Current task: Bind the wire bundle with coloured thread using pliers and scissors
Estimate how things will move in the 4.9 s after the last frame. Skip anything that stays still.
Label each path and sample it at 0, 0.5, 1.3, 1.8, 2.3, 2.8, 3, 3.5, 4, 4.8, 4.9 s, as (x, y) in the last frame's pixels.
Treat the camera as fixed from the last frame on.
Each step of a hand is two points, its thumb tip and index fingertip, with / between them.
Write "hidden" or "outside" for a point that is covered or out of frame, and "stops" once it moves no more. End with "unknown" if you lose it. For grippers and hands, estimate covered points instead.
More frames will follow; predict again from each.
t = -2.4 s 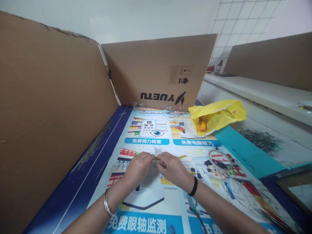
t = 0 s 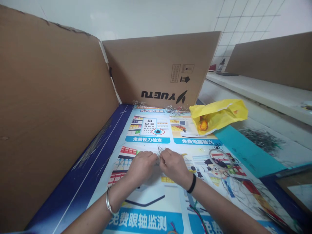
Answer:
silver wire bundle with yellow thread: (158, 156) (158, 156) (158, 156) (157, 157) (156, 158) (154, 160) stops
left hand: (149, 159)/(153, 163) (152, 157)/(156, 161) (156, 155)/(155, 159) (156, 156)/(153, 160) (154, 159)/(154, 160) (151, 162)/(154, 164) (152, 162)/(154, 163) (152, 161)/(152, 162) stops
right hand: (163, 159)/(161, 161) (165, 158)/(162, 159) (163, 159)/(161, 161) (162, 161)/(159, 163) (160, 160)/(157, 163) (158, 162)/(156, 165) (157, 162)/(155, 165) (158, 159)/(154, 159) (157, 159)/(155, 162) (157, 161)/(155, 164) (157, 162)/(155, 165)

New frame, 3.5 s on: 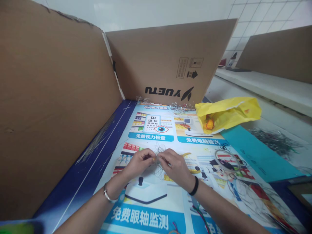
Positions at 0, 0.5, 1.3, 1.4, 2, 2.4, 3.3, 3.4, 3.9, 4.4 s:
right hand: (161, 158)/(157, 157) (161, 158)/(158, 160) (161, 160)/(158, 162) (160, 160)/(158, 163) (162, 160)/(159, 163) (163, 156)/(157, 154) (162, 160)/(158, 162) (162, 160)/(158, 163) stops

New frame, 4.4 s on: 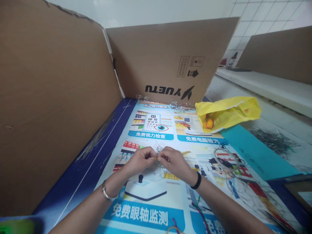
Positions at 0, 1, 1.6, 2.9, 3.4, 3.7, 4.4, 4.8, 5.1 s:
left hand: (154, 159)/(155, 160) (154, 160)/(156, 159) (157, 159)/(155, 157) (156, 160)/(156, 152) (152, 158)/(153, 152) (149, 156)/(154, 155) (159, 158)/(158, 162) (157, 156)/(155, 161) (156, 157)/(154, 162)

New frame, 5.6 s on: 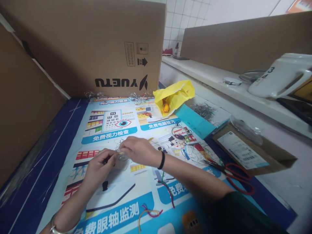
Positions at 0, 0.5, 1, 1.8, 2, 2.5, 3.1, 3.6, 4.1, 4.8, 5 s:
silver wire bundle with yellow thread: (119, 153) (121, 152) (123, 154) (119, 153) (118, 152) (115, 153) (121, 154) (120, 153) (121, 152) (124, 156) (124, 157)
left hand: (116, 156)/(117, 159) (118, 156)/(120, 157) (118, 156)/(120, 158) (115, 155)/(118, 159) (114, 154)/(116, 159) (111, 153)/(113, 157) (115, 154)/(117, 158) (114, 153)/(117, 156) (114, 154)/(117, 151) (118, 165)/(125, 160) (122, 168)/(128, 159)
right hand: (123, 148)/(122, 152) (145, 148)/(147, 152) (162, 175)/(163, 178) (152, 159)/(147, 164) (143, 150)/(137, 157) (129, 148)/(126, 152) (128, 155)/(129, 156) (132, 152)/(131, 155) (130, 151)/(132, 152) stops

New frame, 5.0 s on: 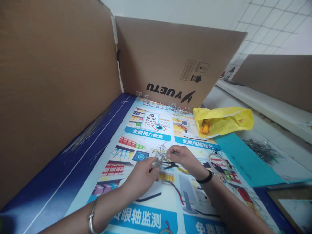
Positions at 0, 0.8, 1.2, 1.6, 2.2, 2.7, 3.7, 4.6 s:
left hand: (157, 170)/(163, 163) (160, 161)/(160, 162) (160, 160)/(159, 162) (160, 160)/(158, 162) (159, 159)/(157, 160) (158, 157)/(157, 161) (158, 161)/(159, 164) (160, 160)/(162, 157)
right hand: (167, 155)/(169, 157) (167, 156)/(169, 159) (169, 156)/(169, 158) (168, 158)/(167, 158) (167, 158)/(166, 160) (172, 158)/(166, 161) (163, 161)/(158, 161) (166, 162)/(161, 152)

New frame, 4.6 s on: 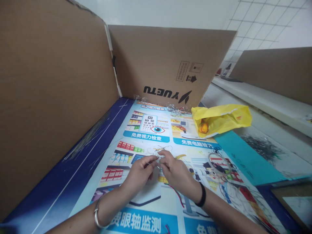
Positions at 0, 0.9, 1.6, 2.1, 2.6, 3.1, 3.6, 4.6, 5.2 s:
silver wire bundle with yellow thread: (158, 161) (158, 161) (160, 162) (158, 159) (158, 161) (159, 161) (157, 165) stops
left hand: (157, 162)/(160, 160) (151, 164)/(155, 168) (157, 166)/(154, 172) (156, 160)/(155, 164) (156, 160)/(155, 165) (155, 165)/(157, 167) (152, 167)/(156, 172) (155, 167)/(152, 167) (151, 166)/(154, 172)
right hand: (164, 164)/(158, 155) (162, 163)/(156, 161) (162, 163)/(165, 168) (164, 163)/(163, 168) (165, 166)/(163, 169) (164, 165)/(163, 169) (161, 167)/(159, 171) (160, 170)/(159, 172) (163, 163)/(156, 162)

